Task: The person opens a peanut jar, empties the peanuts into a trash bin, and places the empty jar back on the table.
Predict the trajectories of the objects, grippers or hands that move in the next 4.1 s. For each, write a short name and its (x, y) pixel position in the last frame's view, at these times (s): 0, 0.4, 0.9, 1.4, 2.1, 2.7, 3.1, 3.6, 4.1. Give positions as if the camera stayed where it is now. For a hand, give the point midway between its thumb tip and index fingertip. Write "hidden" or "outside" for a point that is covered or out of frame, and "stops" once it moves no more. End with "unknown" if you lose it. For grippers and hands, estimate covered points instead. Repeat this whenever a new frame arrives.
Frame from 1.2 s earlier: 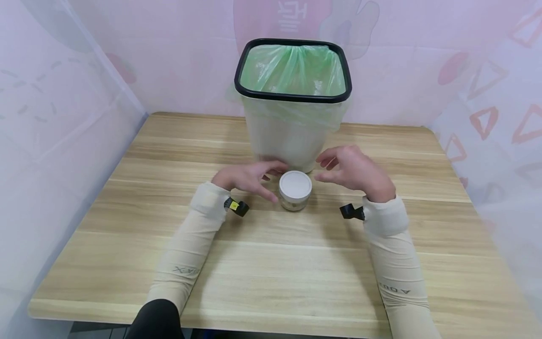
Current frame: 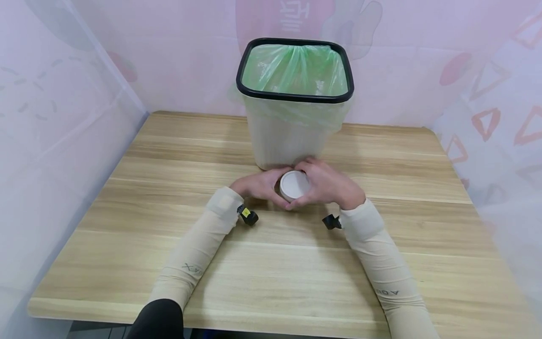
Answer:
clear plastic peanut jar: (295, 196) (294, 195) (293, 187) (294, 176) (291, 167) stops
white round jar lid: (295, 185) (294, 183) (294, 176) (295, 166) (292, 156) stops
left hand: (288, 192) (289, 191) (288, 183) (293, 176) (290, 166) (290, 165) (292, 166) stops
right hand: (285, 191) (285, 189) (284, 181) (285, 171) (283, 161) (283, 161) (284, 161) (285, 162) (289, 158)

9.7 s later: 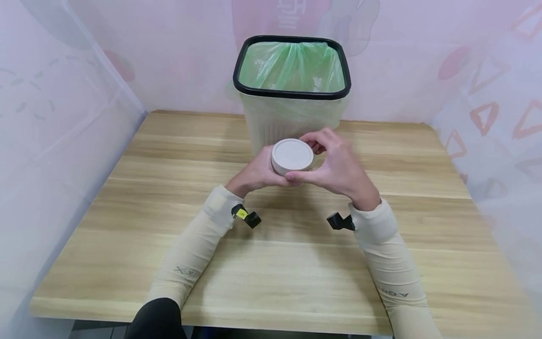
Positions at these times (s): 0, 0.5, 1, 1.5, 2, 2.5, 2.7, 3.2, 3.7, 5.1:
white round jar lid: (293, 154) (293, 155) (292, 154) (292, 154) (293, 154) (294, 155) (294, 155) (296, 153) (303, 151) (330, 148)
right hand: (288, 162) (289, 160) (291, 156) (289, 162) (285, 164) (286, 162) (286, 161) (288, 159) (295, 155) (324, 152)

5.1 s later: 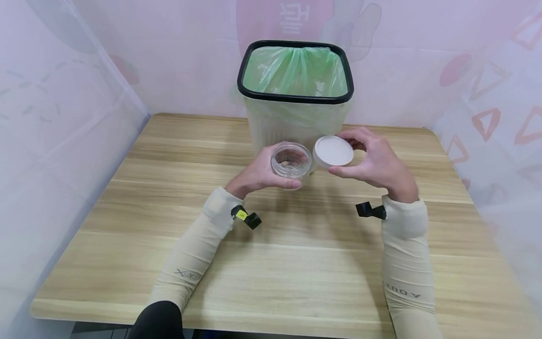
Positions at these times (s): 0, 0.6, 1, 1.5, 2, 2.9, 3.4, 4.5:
clear plastic peanut jar: (291, 165) (290, 164) (291, 165) (292, 166) (293, 166) (292, 166) (293, 167) (272, 164)
white round jar lid: (333, 152) (326, 164) (324, 171) (325, 178) stops
left hand: (295, 169) (295, 169) (295, 169) (296, 170) (296, 170) (296, 171) (297, 172) (277, 168)
right hand: (326, 155) (319, 168) (318, 174) (319, 179) (319, 180) (318, 181) (319, 179) (327, 156)

